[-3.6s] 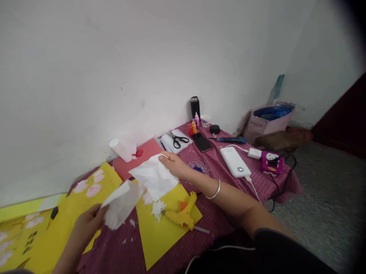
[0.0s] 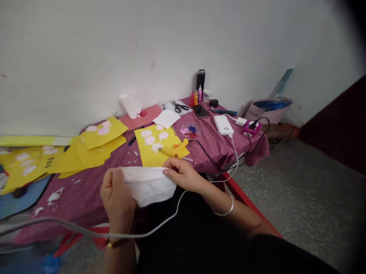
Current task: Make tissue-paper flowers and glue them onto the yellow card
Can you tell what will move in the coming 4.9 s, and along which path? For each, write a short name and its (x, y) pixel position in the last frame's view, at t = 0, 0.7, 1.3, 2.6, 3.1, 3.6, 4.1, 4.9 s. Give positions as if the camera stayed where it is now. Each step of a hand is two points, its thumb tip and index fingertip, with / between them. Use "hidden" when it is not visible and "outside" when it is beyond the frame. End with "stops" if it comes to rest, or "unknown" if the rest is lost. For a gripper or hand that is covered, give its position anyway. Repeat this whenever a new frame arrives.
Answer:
white tissue sheet: (150, 184) (162, 184) (155, 188) (153, 192) (160, 181) (157, 179) (165, 175) (151, 180)
left hand: (121, 171)/(124, 181) (160, 174)/(165, 181) (142, 172)/(147, 176) (134, 175)/(136, 178) (154, 167)/(155, 170) (137, 173)/(140, 177) (158, 167)/(160, 172) (131, 169)/(133, 176)
right hand: (162, 173)/(165, 174) (163, 169)/(164, 174) (162, 164)/(163, 168) (161, 190)/(161, 189) (158, 171)/(165, 183) (166, 169)/(163, 162) (164, 162)/(162, 158) (166, 156)/(162, 153)

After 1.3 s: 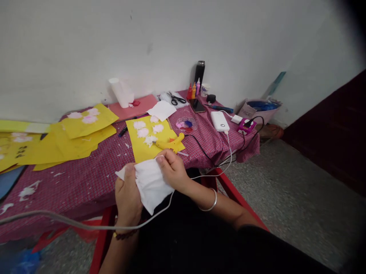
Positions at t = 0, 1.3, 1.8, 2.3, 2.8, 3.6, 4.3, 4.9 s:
white tissue sheet: (149, 182) (147, 187) (155, 175) (152, 173) (160, 169) (145, 174) (137, 164) (145, 166)
left hand: (135, 165)/(141, 170) (126, 168)/(128, 172) (149, 160)/(149, 163) (130, 167)/(133, 171) (153, 161)/(154, 166) (122, 162)/(125, 169) (131, 174)/(132, 171) (151, 176)/(149, 178)
right hand: (158, 157)/(159, 162) (155, 185)/(156, 184) (154, 164)/(160, 177) (161, 162)/(158, 155) (160, 156)/(158, 151) (162, 149)/(158, 146) (138, 172)/(142, 178) (151, 172)/(155, 174)

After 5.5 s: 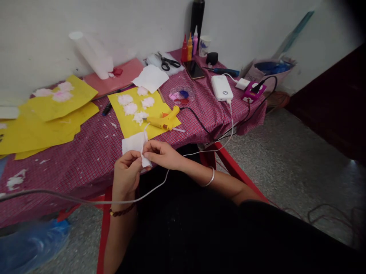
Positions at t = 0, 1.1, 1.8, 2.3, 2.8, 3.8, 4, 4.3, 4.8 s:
white tissue sheet: (136, 147) (146, 148) (131, 167) (151, 189) (145, 172) (137, 168) stops
left hand: (146, 159)/(143, 159) (148, 156)/(143, 151) (114, 162)/(110, 165) unknown
right hand: (142, 156)/(146, 156) (150, 138)/(152, 143) (159, 142)/(163, 142) (151, 163)/(154, 163) (156, 159)/(152, 160) (153, 166)/(143, 168) (153, 168)/(142, 167) (152, 168)/(141, 166) (155, 163)/(143, 164)

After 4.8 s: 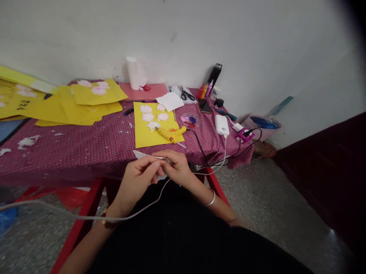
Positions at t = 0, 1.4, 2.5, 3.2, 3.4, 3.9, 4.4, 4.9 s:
white tissue sheet: (148, 157) (157, 156) (155, 157) (162, 170) (161, 175) (161, 178) (163, 179) (167, 178)
left hand: (159, 162)/(163, 165) (146, 162)/(145, 160) (166, 162)/(165, 166) (152, 160)/(153, 163) (150, 160)/(153, 166) (158, 165)/(157, 167) (157, 164)/(161, 169) (157, 162)/(161, 169)
right hand: (161, 160)/(152, 158) (168, 154)/(159, 152) (161, 159)/(152, 157) (161, 161)/(152, 160) (157, 165)/(153, 166) (160, 162)/(158, 168) (159, 164)/(158, 163) (161, 159)/(160, 161)

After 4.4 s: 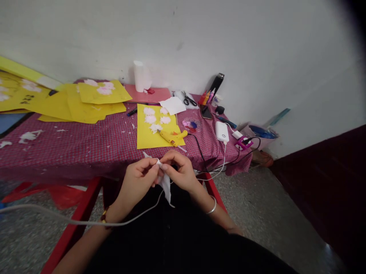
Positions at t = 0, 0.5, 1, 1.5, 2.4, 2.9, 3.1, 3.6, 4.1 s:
white tissue sheet: (164, 181) (168, 180) (169, 179) (168, 178) (164, 174) (165, 173) (163, 172) (149, 148) (113, 143)
thin white tissue layer: hidden hidden hidden hidden hidden hidden hidden (162, 136) (129, 127)
left hand: (159, 165)/(162, 171) (159, 164)/(162, 172) (162, 167)/(162, 169) (159, 165)/(162, 167) (158, 166)/(161, 171) (160, 164)/(161, 168) (157, 160)/(158, 167) (130, 156)/(133, 165) unknown
right hand: (161, 166)/(160, 165) (163, 161)/(162, 164) (163, 161)/(163, 163) (162, 161)/(163, 162) (164, 162)/(161, 166) (162, 159)/(164, 161) (163, 157)/(164, 158) (176, 133)/(179, 137) (138, 113)/(141, 114)

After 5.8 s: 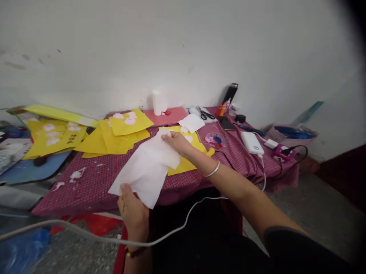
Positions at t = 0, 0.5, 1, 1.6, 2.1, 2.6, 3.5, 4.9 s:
white tissue sheet: (140, 175) (143, 178) (147, 181) (167, 172) (173, 173) (171, 169) (160, 171) (187, 179)
thin white tissue layer: (163, 150) (142, 145) (150, 156) stops
right hand: (160, 137)/(161, 141) (149, 134)/(150, 136) (150, 172)/(143, 170) (172, 174)/(170, 171) (176, 174)/(173, 173) (177, 164)/(177, 165) (180, 178)/(179, 175) (194, 181)/(193, 180)

